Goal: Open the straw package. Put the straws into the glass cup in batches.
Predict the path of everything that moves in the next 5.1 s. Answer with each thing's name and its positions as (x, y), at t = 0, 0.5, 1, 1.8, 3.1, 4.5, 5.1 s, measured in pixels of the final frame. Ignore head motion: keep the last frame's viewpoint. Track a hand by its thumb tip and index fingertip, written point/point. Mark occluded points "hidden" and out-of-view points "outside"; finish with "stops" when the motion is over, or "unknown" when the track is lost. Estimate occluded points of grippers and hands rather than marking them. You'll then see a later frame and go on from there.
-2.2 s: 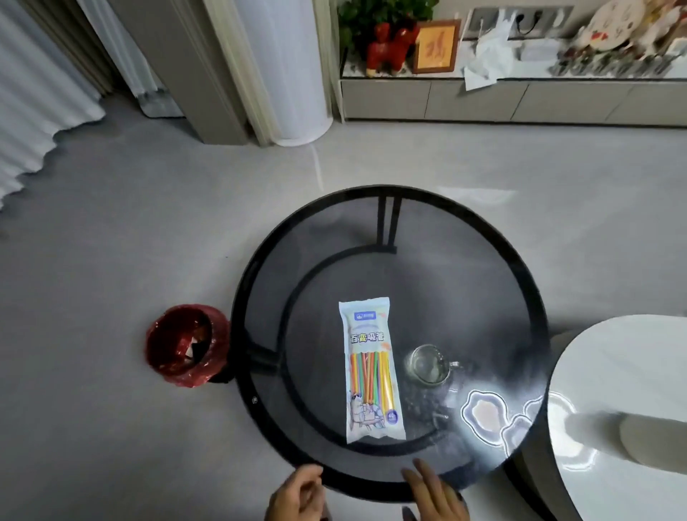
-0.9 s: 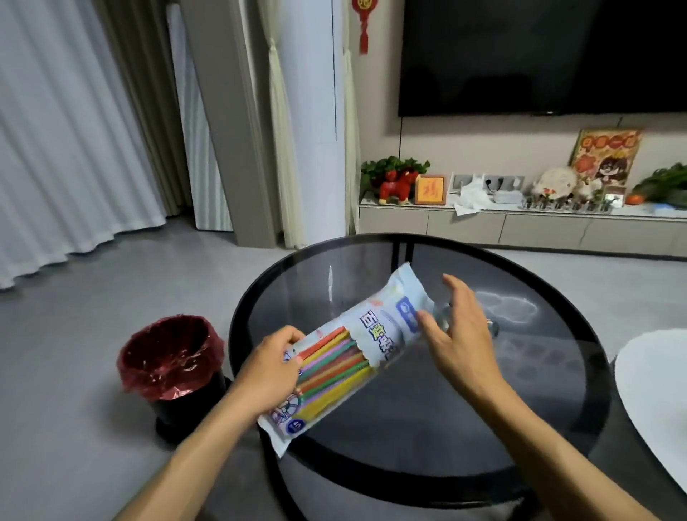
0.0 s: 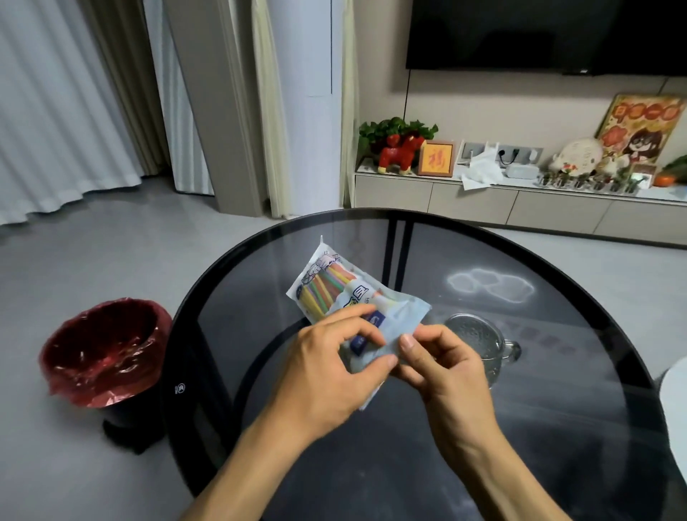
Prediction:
light blue straw package: (349, 301) (370, 293) (360, 304) (375, 327) (320, 296) (287, 334) (281, 334)
bunch of blue, yellow and pink straws: hidden hidden hidden hidden hidden (401, 401) (497, 328)
left hand: (394, 359)/(382, 345) (390, 355)/(390, 348) (363, 360)/(359, 366) (341, 381)/(357, 343) (328, 344)/(293, 299) (371, 395)/(370, 343) (383, 353)/(375, 295)
right hand: (402, 344)/(400, 343) (402, 342)/(402, 346) (381, 362)/(393, 385) (412, 366)/(406, 366) (408, 316)/(407, 301) (428, 416)/(441, 409) (562, 394)/(578, 428)

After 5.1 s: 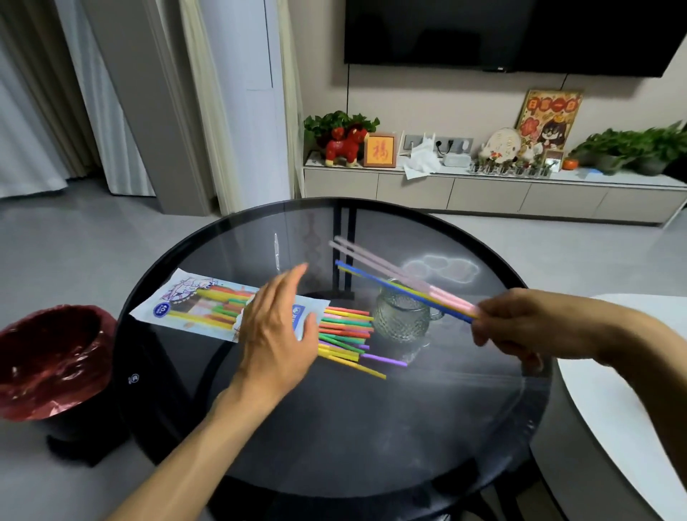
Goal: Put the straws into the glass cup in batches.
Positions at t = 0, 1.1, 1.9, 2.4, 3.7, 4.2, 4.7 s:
light blue straw package: (228, 309) (228, 309) (228, 309) (228, 309) (226, 334) (228, 332) (224, 320)
bunch of blue, yellow and pink straws: (413, 285) (385, 300) (368, 307) (476, 224) (446, 272) stops
bunch of mostly yellow straws: hidden hidden hidden hidden (336, 357) (340, 357) (364, 343)
left hand: (322, 317)/(312, 268) (343, 303)/(362, 318) (361, 332)/(367, 351) (328, 325)/(330, 311) (322, 370)/(330, 327) (321, 373)/(331, 329) (313, 369)/(316, 317)
right hand: (463, 329)/(473, 353) (410, 266)/(404, 265) (373, 313)/(366, 311) (482, 220)/(478, 221) (354, 368)/(355, 367) (361, 364)/(360, 364) (432, 350)/(426, 355)

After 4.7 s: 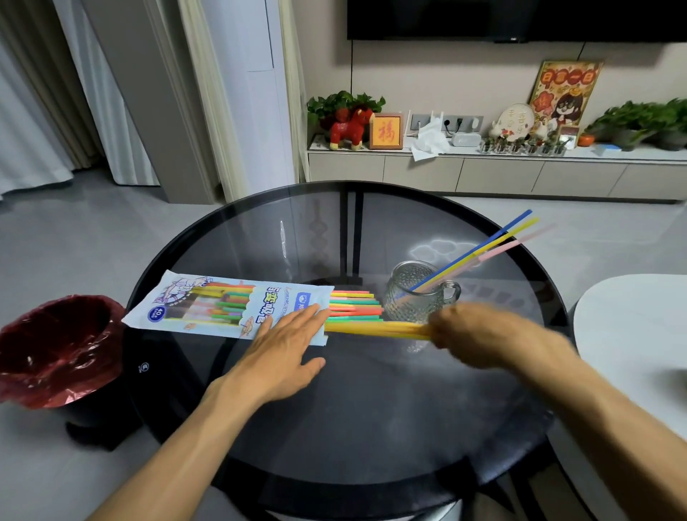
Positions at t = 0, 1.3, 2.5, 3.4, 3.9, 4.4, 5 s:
light blue straw package: (232, 307) (231, 306) (231, 306) (241, 318) (241, 315) (235, 312) (237, 310)
bunch of mostly yellow straws: (376, 329) (380, 269) (482, 246) (465, 252) stops
bunch of green, red and yellow straws: hidden hidden hidden (352, 340) (352, 335) (404, 314) (377, 317)
left hand: (324, 356)/(326, 303) (362, 324)/(372, 334) (356, 344)/(369, 334) (339, 365)/(336, 313) (331, 358)/(332, 308) (333, 350)/(320, 302) (355, 325)/(376, 294)
right hand: (447, 335)/(441, 340) (388, 288)/(369, 280) (462, 243)/(451, 245) (365, 354)/(363, 333) (394, 340)/(392, 342) (487, 308)/(491, 320) (410, 322)/(415, 352)

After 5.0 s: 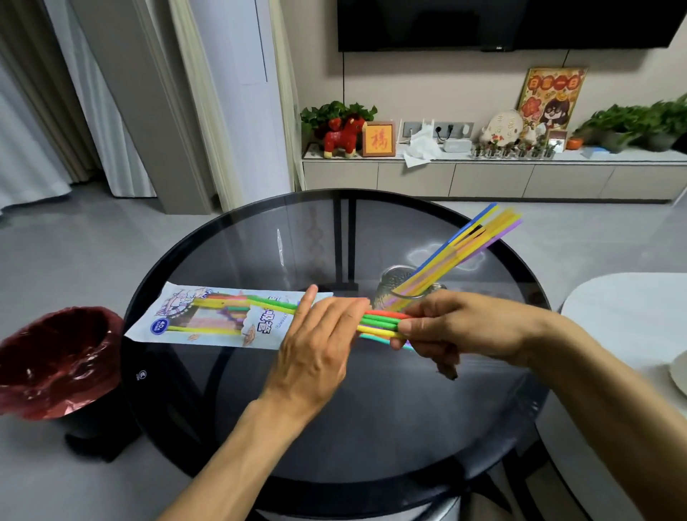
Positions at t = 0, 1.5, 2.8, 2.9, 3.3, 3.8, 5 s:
bunch of green, red and yellow straws: (360, 319) (475, 239) (454, 257) stops
bunch of mostly orange and red straws: hidden hidden (347, 331) (356, 338) (418, 284) (345, 326) (481, 212)
left hand: (344, 328)/(362, 298) (345, 324)/(349, 311) (321, 358)/(313, 311) (323, 357)/(313, 313) (319, 350)/(304, 314) (329, 332)/(337, 329) (326, 317)/(327, 299)
right hand: (393, 324)/(399, 352) (463, 235)/(461, 238) (400, 328)/(393, 319) (416, 338)/(411, 335) (471, 303)/(476, 319) (387, 310)/(380, 293) (464, 214)/(461, 213)

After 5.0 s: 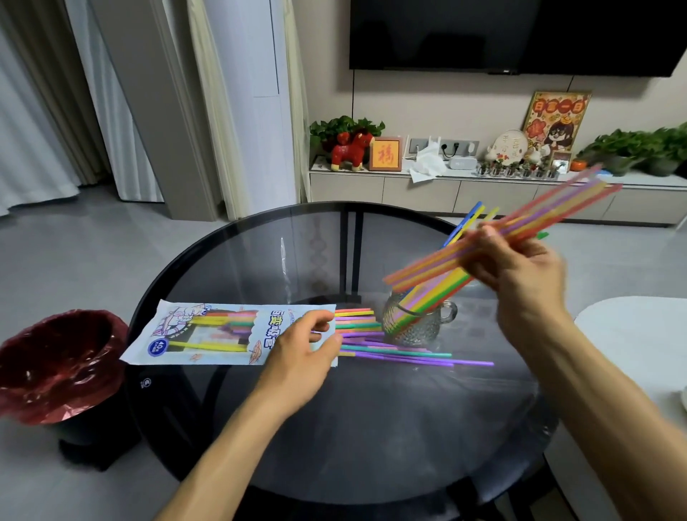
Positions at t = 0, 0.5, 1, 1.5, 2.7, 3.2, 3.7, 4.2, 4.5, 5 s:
light blue straw package: (233, 334) (233, 334) (236, 334) (236, 349) (229, 343) stops
bunch of mostly orange and red straws: (499, 233) (467, 268) (459, 276) (459, 276) (459, 276) (459, 276) hidden hidden hidden hidden
bunch of purple, teal and pink straws: hidden hidden hidden (387, 359) (447, 295) (354, 339) (373, 279) (384, 293) (396, 322) (385, 328)
left hand: (337, 331)/(338, 313) (339, 342)/(341, 327) (326, 352)/(320, 318) (323, 373)/(319, 333) (354, 394)/(358, 392) (357, 359)/(370, 326) (372, 328)/(387, 330) (381, 342)/(394, 348) (394, 356)/(393, 392) (401, 377)/(399, 411)
right hand: (479, 233)/(477, 232) (456, 260)/(453, 260) (448, 299)/(465, 321) (386, 367)/(386, 367) (500, 306)/(495, 316) (411, 329)/(398, 332) (405, 298)/(398, 255) (397, 309)/(376, 299) (394, 321)/(374, 314) (383, 330)/(363, 317)

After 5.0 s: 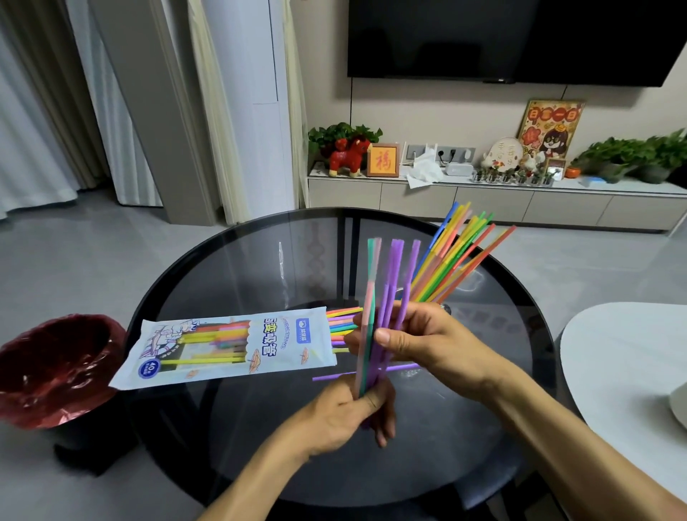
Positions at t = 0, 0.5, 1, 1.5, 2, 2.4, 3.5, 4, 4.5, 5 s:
light blue straw package: (228, 347) (228, 347) (228, 347) (228, 347) (224, 351) (223, 353) (207, 352) stops
bunch of purple, teal and pink straws: (378, 333) (392, 351) (513, 257) (460, 279) (460, 286) stops
bunch of blue, purple and pink straws: hidden hidden (382, 361) (382, 361) (382, 361) (373, 380) (402, 367) (482, 319) (371, 351) (324, 242)
left hand: (394, 381)/(392, 414) (401, 411)/(397, 435) (340, 343)/(341, 337) (335, 356)/(338, 345) (327, 379)/(314, 341) (324, 379)/(312, 341) (309, 369)/(297, 333) (306, 368)/(293, 333) (338, 371)/(345, 329) (323, 283)/(333, 300)
right hand: (375, 335)/(356, 322) (376, 348)/(362, 346) (498, 248)/(493, 249) (439, 274)/(436, 278) (400, 376)/(389, 350) (363, 392)/(370, 376) (388, 362)/(386, 358) (466, 315)/(460, 318) (380, 346)/(371, 347) (420, 273)/(413, 252)

